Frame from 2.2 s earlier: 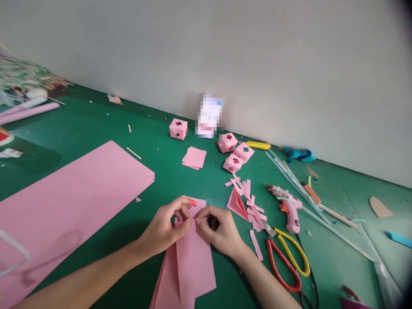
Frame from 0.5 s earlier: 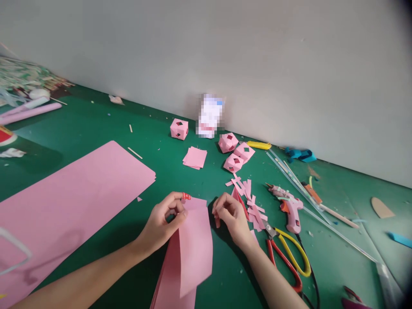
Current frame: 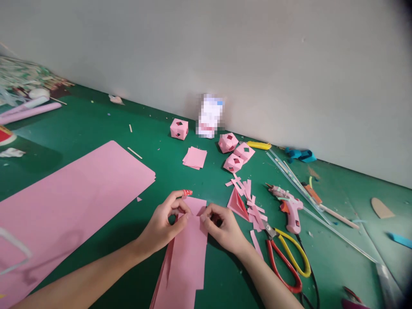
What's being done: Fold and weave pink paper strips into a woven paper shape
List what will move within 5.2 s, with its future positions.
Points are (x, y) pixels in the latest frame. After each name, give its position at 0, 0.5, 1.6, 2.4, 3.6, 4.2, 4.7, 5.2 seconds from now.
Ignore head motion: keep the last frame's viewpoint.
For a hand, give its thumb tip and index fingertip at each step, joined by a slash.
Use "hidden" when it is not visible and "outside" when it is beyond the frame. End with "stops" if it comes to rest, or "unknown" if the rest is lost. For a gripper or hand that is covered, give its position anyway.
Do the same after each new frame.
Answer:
pink paper strip: (190, 253) (209, 259) (176, 233) (166, 234) (205, 204) (196, 195) (206, 207) (197, 212)
left hand: (189, 213)/(191, 196) (189, 220)/(193, 204) (188, 204)/(188, 190) (189, 207)/(185, 189) (193, 217)/(193, 193) (186, 201)/(179, 183) (188, 206)/(191, 198) (179, 196)/(184, 180)
right hand: (202, 219)/(203, 225) (211, 217)/(215, 222) (207, 208)/(207, 215) (194, 230)/(194, 202) (202, 211)/(216, 191) (215, 203)/(225, 182) unknown

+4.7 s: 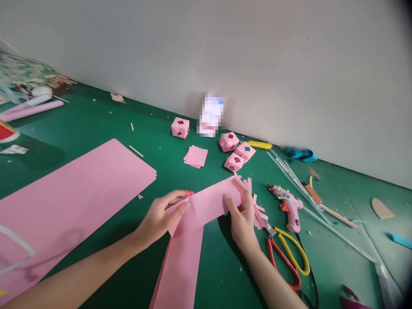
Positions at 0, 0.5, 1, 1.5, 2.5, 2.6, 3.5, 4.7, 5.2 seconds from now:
pink paper strip: (206, 205) (191, 222) (198, 236) (202, 231) (211, 239) (210, 239) (213, 240) (213, 286) outside
small pink paper piece folded into a triangle: hidden hidden hidden hidden hidden hidden hidden (185, 220) (197, 249)
left hand: (189, 203)/(192, 196) (180, 194)/(184, 178) (181, 198)/(198, 184) (187, 199)/(195, 180) (188, 197)/(194, 179) (188, 197)/(194, 179) (189, 198)/(192, 178) (190, 204)/(194, 195) (206, 264)/(211, 236)

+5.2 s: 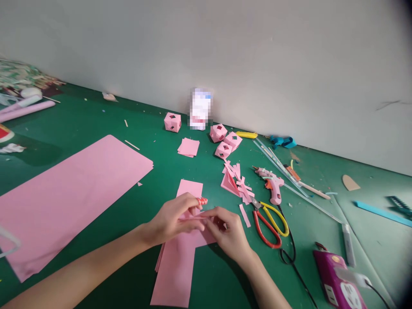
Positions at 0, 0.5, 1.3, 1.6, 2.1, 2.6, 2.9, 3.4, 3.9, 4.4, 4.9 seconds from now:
small pink paper piece folded into a triangle: (193, 218) (199, 218) (197, 213) (197, 213) (199, 211) (199, 208) (198, 208) (221, 188) (226, 186) (226, 184) (227, 188)
left hand: (200, 225)/(204, 206) (200, 218)/(203, 204) (204, 214)/(204, 201) (202, 211)/(202, 197) (198, 200)/(194, 190) (191, 189)/(193, 183) (190, 187)/(192, 180) (190, 190)/(192, 183) (192, 197)/(195, 194) (193, 198)/(197, 196) (197, 214)/(202, 214)
right hand: (205, 219)/(200, 218) (218, 215)/(209, 216) (208, 217)/(204, 209) (210, 215)/(206, 208) (216, 210)/(213, 202) (220, 207)/(216, 203) (216, 215)/(210, 208) (231, 199)/(228, 194) (235, 196)/(235, 193) (234, 191)/(236, 186) (236, 196)/(236, 190)

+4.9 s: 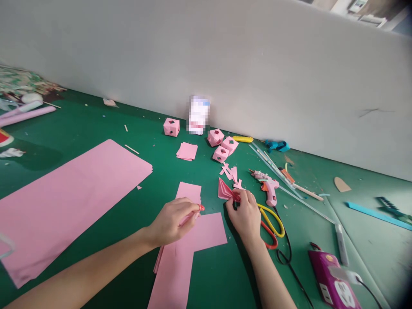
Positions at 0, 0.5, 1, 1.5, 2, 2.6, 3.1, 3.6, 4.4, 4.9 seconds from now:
pink paper strip: (205, 233) (200, 230) (202, 226) (199, 213) (198, 208) (197, 218) (186, 207) (182, 180) stops
left hand: (196, 216)/(201, 216) (194, 207)/(199, 208) (199, 216)/(202, 210) (195, 205)/(195, 196) (193, 198)/(192, 195) (199, 211)/(198, 206) (192, 199)/(189, 191) (186, 184)/(183, 178) (187, 187)/(184, 180) (186, 185)/(183, 181)
right hand: (233, 199)/(233, 192) (197, 234)/(207, 212) (196, 234)/(209, 219) (221, 206)/(224, 194) (219, 211)/(216, 202) (206, 221)/(206, 212) (189, 206)/(194, 195) (192, 180)/(192, 187) (194, 181)/(193, 187) (196, 179)/(196, 188)

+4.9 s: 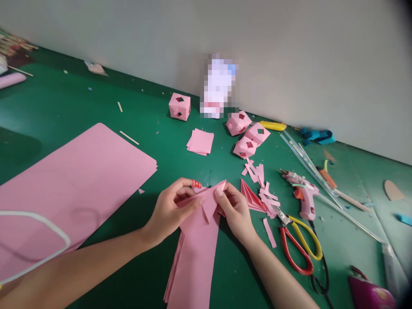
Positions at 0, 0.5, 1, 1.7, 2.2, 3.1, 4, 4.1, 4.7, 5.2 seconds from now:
pink paper strip: (202, 209) (202, 210) (202, 210) (202, 211) (202, 211) (202, 211) (198, 209) (197, 209) (196, 206) (194, 199)
left hand: (203, 197)/(198, 189) (203, 198)/(199, 190) (203, 200)/(199, 192) (203, 200)/(200, 193) (204, 200)/(200, 194) (204, 201)/(201, 195) (201, 195)/(198, 190) (202, 195)/(198, 189) (199, 191)/(194, 184) (196, 187)/(190, 179)
right hand: (217, 191)/(215, 199) (217, 191)/(219, 201) (220, 190)/(222, 199) (224, 188)/(225, 196) (226, 187)/(225, 194) (227, 187)/(228, 196) (214, 194)/(217, 206) (214, 195)/(218, 208) (210, 198)/(216, 211) (204, 203)/(209, 214)

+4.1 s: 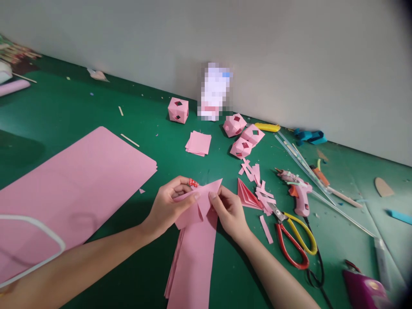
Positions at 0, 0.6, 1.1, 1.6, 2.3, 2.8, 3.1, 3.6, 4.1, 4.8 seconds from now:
pink paper strip: (196, 207) (194, 204) (193, 198) (192, 197) (192, 214) (194, 219) (193, 213) (195, 211) (194, 208) (195, 212)
left hand: (200, 193)/(196, 188) (197, 189)/(192, 183) (194, 186)/(188, 178) (193, 182)/(187, 176) (199, 191)/(194, 179) (203, 198)/(198, 182) (201, 194)/(196, 175) (197, 188)/(193, 173) (202, 198)/(191, 166) (201, 194)/(190, 167)
right hand: (211, 193)/(215, 206) (207, 196)/(214, 209) (202, 201)/(207, 212) (201, 202)/(208, 212) (201, 209)/(206, 216) (203, 207)/(206, 214) (205, 208)/(210, 216) (209, 201)/(213, 210) (202, 203)/(207, 213) (203, 205)/(208, 215)

